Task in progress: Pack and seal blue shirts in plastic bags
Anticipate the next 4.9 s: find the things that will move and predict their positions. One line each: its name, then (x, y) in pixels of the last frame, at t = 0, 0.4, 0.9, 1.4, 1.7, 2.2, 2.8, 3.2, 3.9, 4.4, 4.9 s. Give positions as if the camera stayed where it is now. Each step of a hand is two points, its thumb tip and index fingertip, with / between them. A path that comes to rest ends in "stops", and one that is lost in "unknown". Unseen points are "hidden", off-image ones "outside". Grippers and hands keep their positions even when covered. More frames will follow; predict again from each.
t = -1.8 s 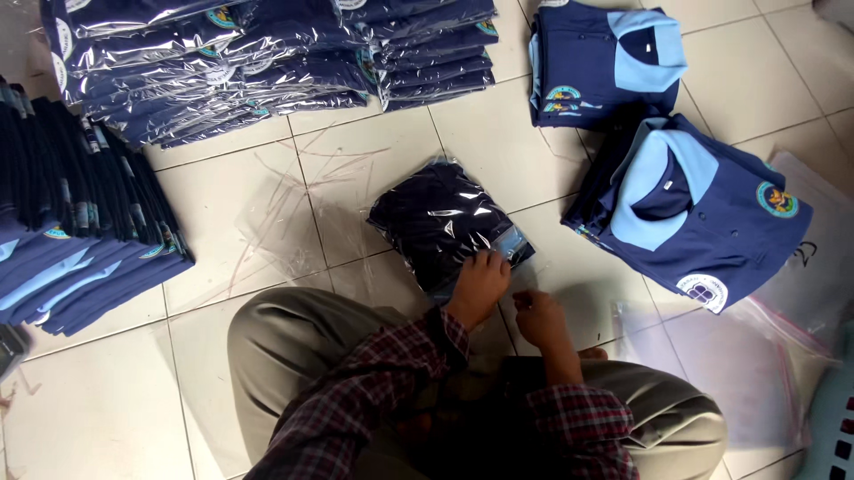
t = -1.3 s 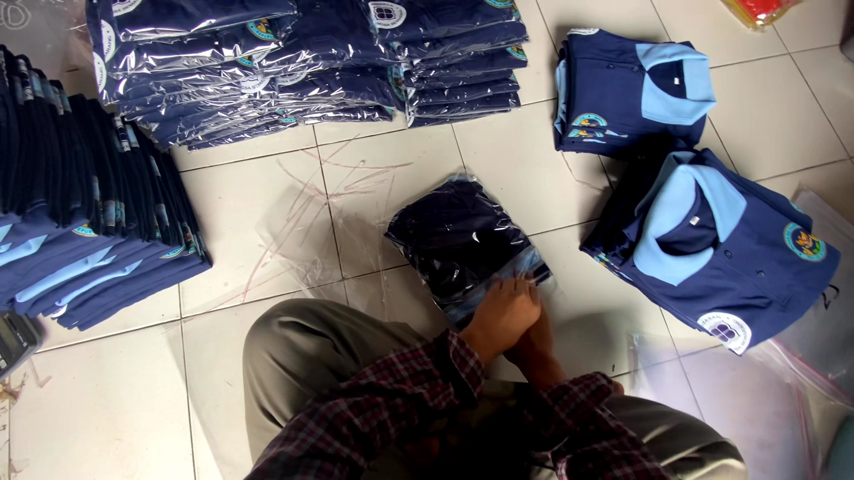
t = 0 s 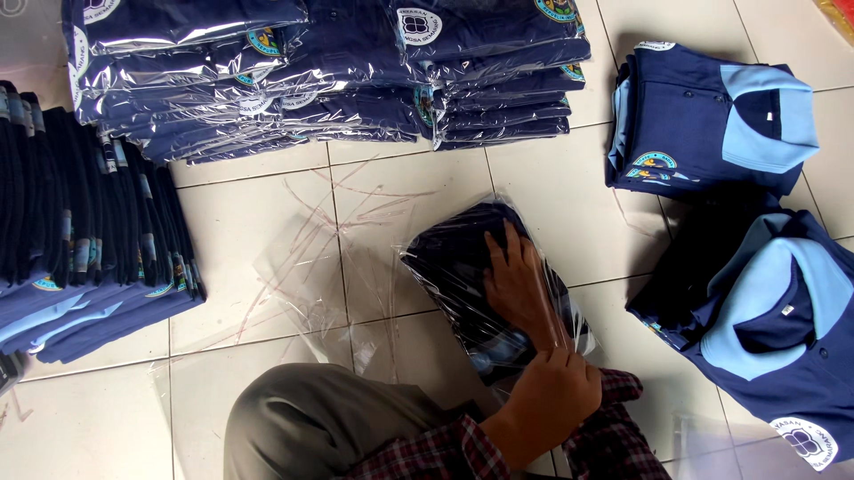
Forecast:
navy polo shirt in clear plastic bag: (491, 291) (489, 291) (489, 292) (496, 292) (499, 292) (501, 296) (499, 296) (497, 296) (493, 317) (476, 306) (521, 314)
left hand: (575, 378)/(581, 370) (579, 381)/(585, 373) (488, 264)/(463, 237) (474, 257)/(430, 233) (436, 242)/(401, 246) (427, 229)/(419, 225) (427, 227)/(422, 226) (422, 227)/(419, 227) (517, 252)/(524, 207) (460, 225)/(443, 216) (462, 330)/(463, 296)
right hand: (487, 270)/(488, 234) (478, 270)/(486, 227) (484, 277)/(490, 233) (475, 270)/(485, 234) (460, 278)/(480, 233) (458, 293)/(440, 258) (442, 295)/(427, 275) (453, 323)/(446, 284) (564, 439)/(563, 400) (584, 381)/(587, 363) (623, 324)/(608, 325)

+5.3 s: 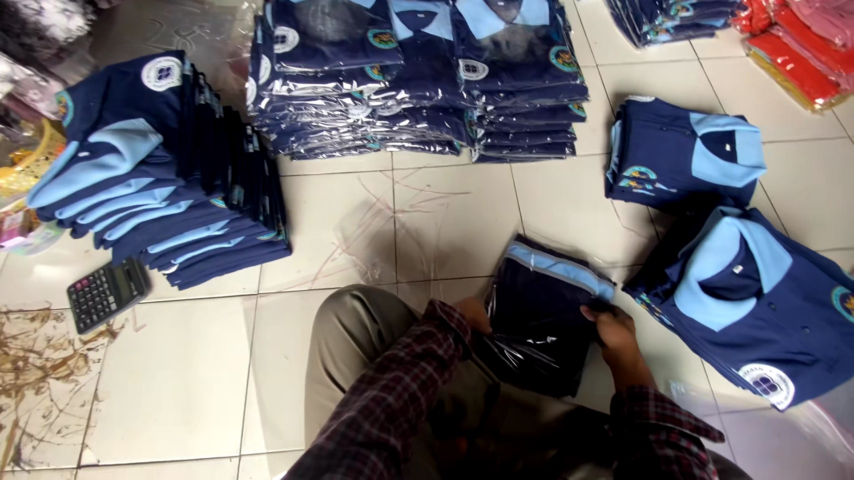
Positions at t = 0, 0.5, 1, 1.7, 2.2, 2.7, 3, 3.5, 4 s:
navy polo shirt in clear plastic bag: (540, 317) (530, 321) (530, 312) (535, 308) (536, 308) (536, 308) (529, 306) (520, 312) (523, 312)
left hand: (501, 334)/(488, 317) (520, 255)/(502, 246) (516, 234)/(507, 235) (603, 250)/(603, 250) (601, 253)/(598, 250) (591, 241)/(588, 236) (506, 176)/(506, 174) (363, 144)/(360, 145) (370, 215)/(364, 197)
right hand: (578, 305)/(599, 305) (592, 280)/(595, 287) (606, 264)/(604, 263) (600, 258)/(598, 253) (602, 266)/(600, 258) (605, 261)/(602, 256) (607, 263)/(605, 259) (600, 268)/(600, 266) (588, 274)/(600, 283)

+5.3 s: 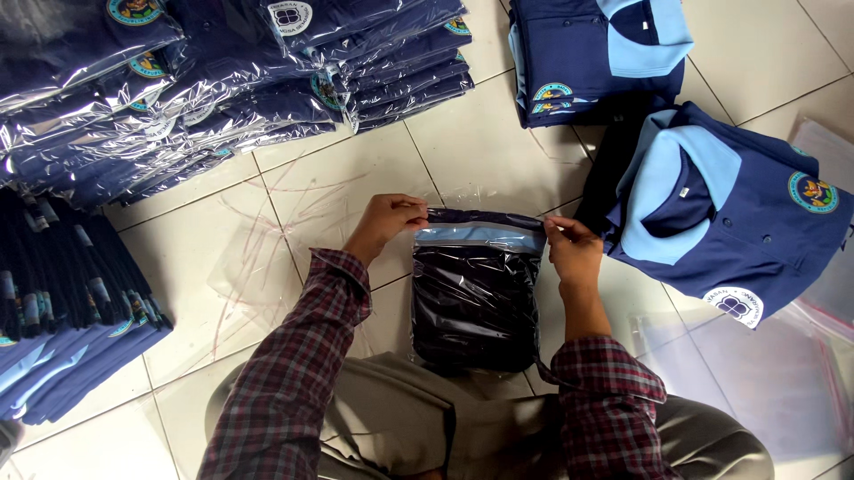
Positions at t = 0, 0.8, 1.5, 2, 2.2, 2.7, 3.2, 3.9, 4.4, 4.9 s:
navy polo shirt in clear plastic bag: (476, 289) (476, 295) (480, 298) (479, 298) (477, 298) (477, 295) (476, 287) (484, 279) (478, 283) (483, 239)
left hand: (426, 207)/(426, 202) (419, 218)/(413, 209) (421, 225)/(422, 207) (414, 227)/(417, 216) (413, 231)/(413, 223) (482, 275)/(474, 232) (483, 279)/(478, 239) (473, 287)/(468, 249) (456, 265)/(443, 241) (429, 244)/(414, 228)
right hand: (546, 221)/(549, 216) (542, 234)/(548, 227) (548, 237)/(553, 218) (544, 234)/(546, 220) (537, 236)/(541, 224) (486, 261)/(488, 228) (486, 260)/(496, 229) (490, 279)/(499, 247) (483, 287)/(500, 274) (522, 258)/(546, 237)

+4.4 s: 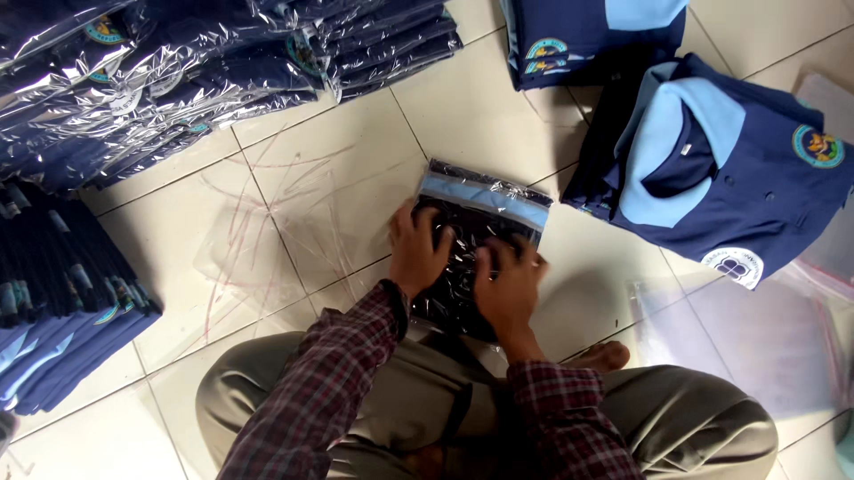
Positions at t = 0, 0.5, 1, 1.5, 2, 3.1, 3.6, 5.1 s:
navy polo shirt in clear plastic bag: (474, 251) (478, 202) (452, 238) (454, 226) outside outside stops
empty clear plastic bag: (741, 340) (741, 340) (741, 340) (741, 340) (741, 340) (741, 340) (764, 342) (794, 372)
left hand: (451, 234)/(437, 209) (421, 210)/(405, 195) (407, 246)/(388, 234) (434, 209)/(430, 195) outside (410, 289)/(396, 251) (444, 331)/(435, 309) (780, 350)/(750, 335)
right hand: (479, 255)/(496, 241) (518, 223)/(543, 199) (532, 283)/(528, 267) (545, 253)/(562, 250) (542, 249)/(552, 249) (564, 292)/(557, 293) (708, 372)/(719, 358) outside

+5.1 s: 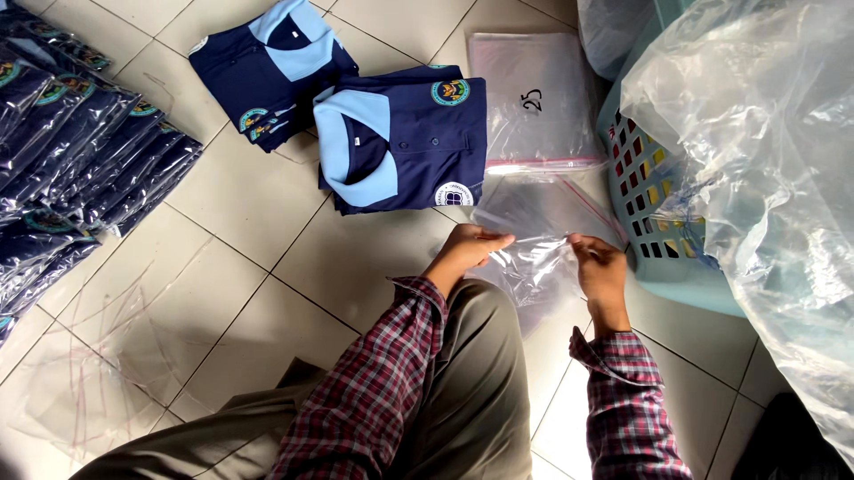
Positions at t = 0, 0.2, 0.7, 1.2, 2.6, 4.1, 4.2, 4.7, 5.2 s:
empty clear plastic bag: (540, 247) (540, 244) (676, 303) (600, 214) (280, 310) (277, 314) (273, 333) (273, 359) (299, 351)
left hand: (513, 238)/(502, 238) (490, 267)/(477, 264) (469, 281)/(451, 271) (357, 236)/(415, 216) (235, 350)/(230, 361) (192, 345)/(226, 309) (154, 359)/(208, 304) (188, 347)/(235, 318) (151, 368)/(224, 314)
right hand: (569, 231)/(565, 238) (604, 242)/(597, 251) (840, 456)/outside (631, 284)/(624, 268) (264, 366)/(264, 330) (181, 451)/(183, 447) (176, 475)/(170, 470) outside (215, 416)/(229, 385)

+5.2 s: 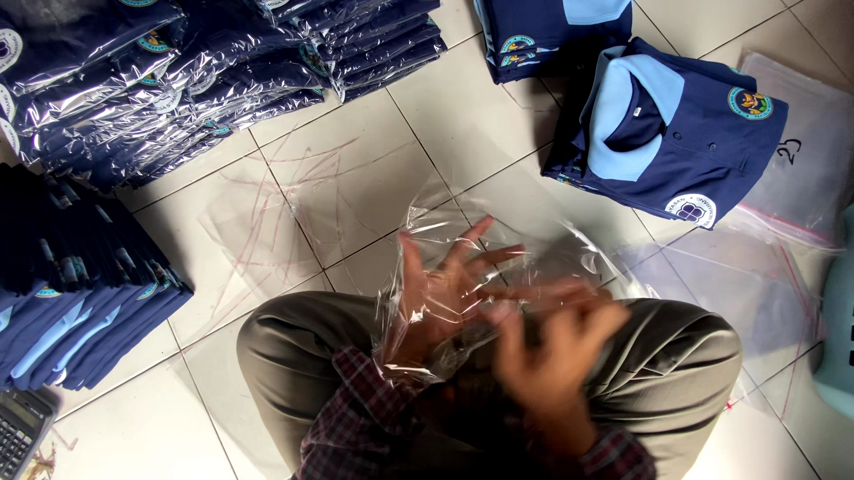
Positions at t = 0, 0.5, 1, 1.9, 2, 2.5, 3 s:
empty clear plastic bag: (480, 283) (489, 276) (490, 263) (492, 274) (488, 266) (486, 268) (480, 278)
left hand: (404, 237)/(485, 220) (421, 230)/(523, 206) (457, 235)/(516, 209) (453, 252)/(471, 185) (416, 241)/(426, 172) (393, 238)/(506, 209) (445, 303)/(473, 264)
right hand: (502, 312)/(522, 291) (584, 234)/(591, 231) (499, 311)/(519, 293) (576, 239)/(575, 232) (574, 242)/(571, 242) (572, 236)/(568, 239) (577, 192)/(568, 203)

